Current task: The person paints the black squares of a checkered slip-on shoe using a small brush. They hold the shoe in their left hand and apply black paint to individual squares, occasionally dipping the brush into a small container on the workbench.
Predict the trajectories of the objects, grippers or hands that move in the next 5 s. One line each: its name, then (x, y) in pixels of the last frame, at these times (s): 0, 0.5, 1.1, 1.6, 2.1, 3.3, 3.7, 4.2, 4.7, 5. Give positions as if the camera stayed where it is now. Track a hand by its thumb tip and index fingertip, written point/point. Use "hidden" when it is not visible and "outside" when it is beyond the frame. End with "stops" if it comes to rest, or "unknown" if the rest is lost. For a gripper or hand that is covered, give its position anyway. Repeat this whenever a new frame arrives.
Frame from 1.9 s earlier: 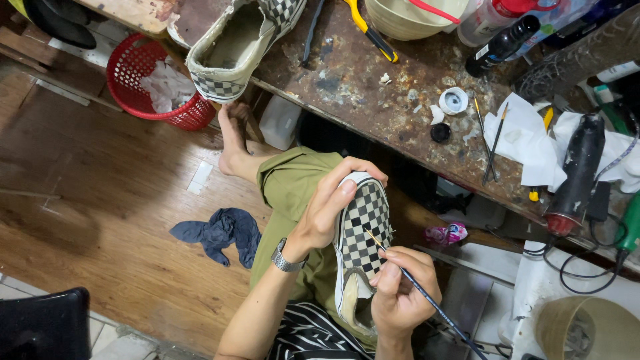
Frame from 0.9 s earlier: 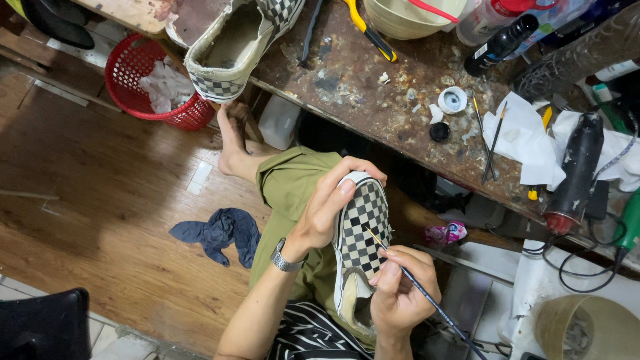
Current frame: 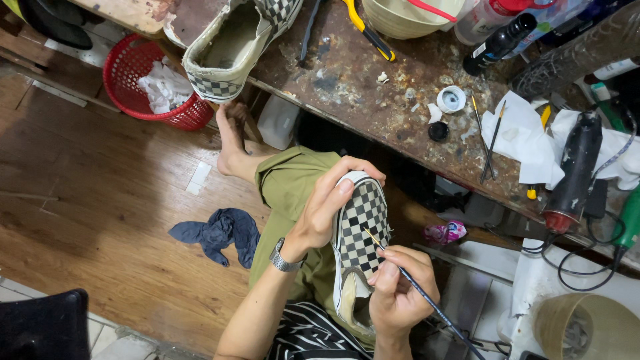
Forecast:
black-and-white checkered slip-on shoe: (360, 250) (359, 250) (360, 251) (359, 251) (360, 251) (358, 254) (335, 255) (324, 262) (329, 269) (332, 270)
thin paintbrush with dark blue handle: (423, 293) (422, 292) (425, 292) (423, 294) (429, 293) (458, 288) (511, 259) (510, 253) stops
left hand: (351, 181)/(378, 178) (350, 180)/(377, 179) (351, 181)/(378, 178) (350, 181)/(377, 178) (351, 181)/(379, 178) (348, 182)/(375, 178) (330, 168)/(362, 170) (346, 169)/(373, 178) (367, 174)/(387, 189) (371, 176)/(388, 191)
right hand: (394, 262)/(389, 254) (396, 262)/(390, 254) (398, 259)/(391, 253) (394, 262)/(388, 254) (401, 258)/(394, 254) (422, 265)/(418, 264) (482, 241)/(485, 234) (489, 242)/(483, 236) (485, 242)/(504, 235) (485, 241)/(502, 236)

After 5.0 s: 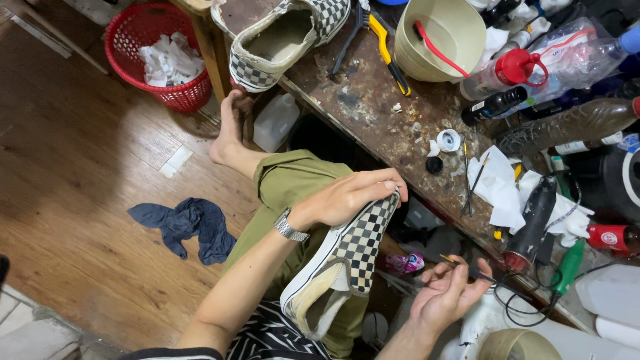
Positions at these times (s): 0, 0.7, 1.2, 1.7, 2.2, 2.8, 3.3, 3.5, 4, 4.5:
black-and-white checkered slip-on shoe: (341, 264) (342, 266) (349, 263) (356, 257) (357, 257) (362, 263) (365, 264) (365, 265) (367, 262) (368, 259)
thin paintbrush with dark blue handle: (486, 277) (485, 278) (495, 227) (498, 180) (497, 178) (488, 288) (400, 309) (398, 310) stops
right hand: (463, 266)/(478, 264) (462, 267)/(479, 264) (477, 217)/(503, 216) (464, 171)/(489, 170) (462, 170)/(486, 168) (469, 264)/(473, 265) (395, 283)/(399, 279) (393, 284)/(393, 279) stops

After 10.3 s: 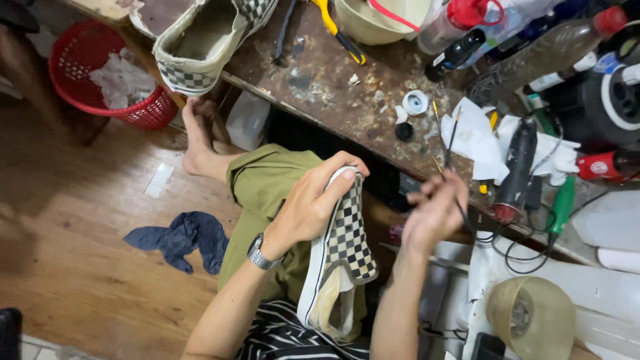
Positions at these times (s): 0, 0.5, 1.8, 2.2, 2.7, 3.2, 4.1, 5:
thin paintbrush with dark blue handle: (457, 203) (459, 152) (384, 297) stops
right hand: (449, 182)/(444, 175) (430, 135)/(421, 135) (373, 271)/(372, 266) (367, 269)/(369, 265) stops

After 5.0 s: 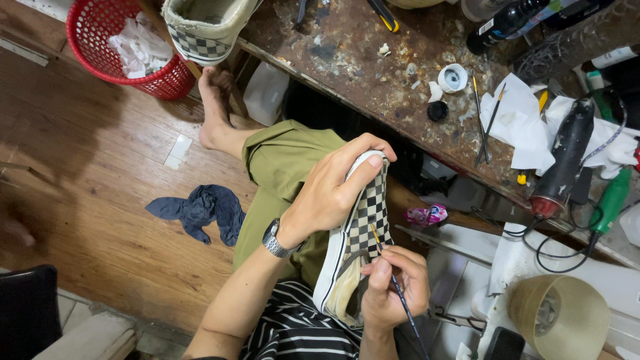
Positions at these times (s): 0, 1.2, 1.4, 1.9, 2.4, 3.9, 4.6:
black-and-white checkered slip-on shoe: (355, 240) (354, 240) (355, 240) (354, 239) (354, 240) (364, 227) (371, 213)
thin paintbrush with dark blue handle: (399, 291) (399, 292) (400, 292) (399, 292) (399, 292) (402, 284) (403, 278)
left hand: (378, 155)/(392, 161) (379, 153)/(392, 161) (379, 153)/(392, 161) (379, 153)/(392, 161) (379, 154)/(391, 162) (385, 152)/(395, 157) (392, 145)/(401, 151)

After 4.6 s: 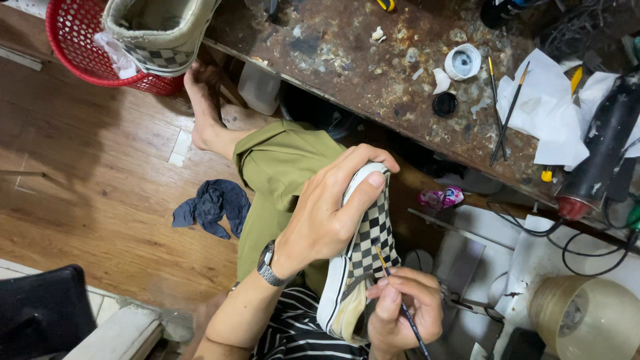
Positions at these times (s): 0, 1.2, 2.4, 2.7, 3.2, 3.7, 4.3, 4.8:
black-and-white checkered slip-on shoe: (358, 253) (355, 261) (353, 262) (353, 263) (353, 263) (363, 275) (361, 263) (370, 261)
thin paintbrush with dark blue handle: (404, 307) (402, 313) (399, 312) (401, 313) (398, 312) (520, 186) (536, 110) (533, 210)
right hand: (396, 286)/(394, 284) (394, 290)/(391, 287) (386, 285)/(391, 286) (388, 286)/(394, 288) (389, 290)/(391, 290) (499, 167)/(493, 157) (483, 105)/(474, 105) (542, 195)/(532, 186)

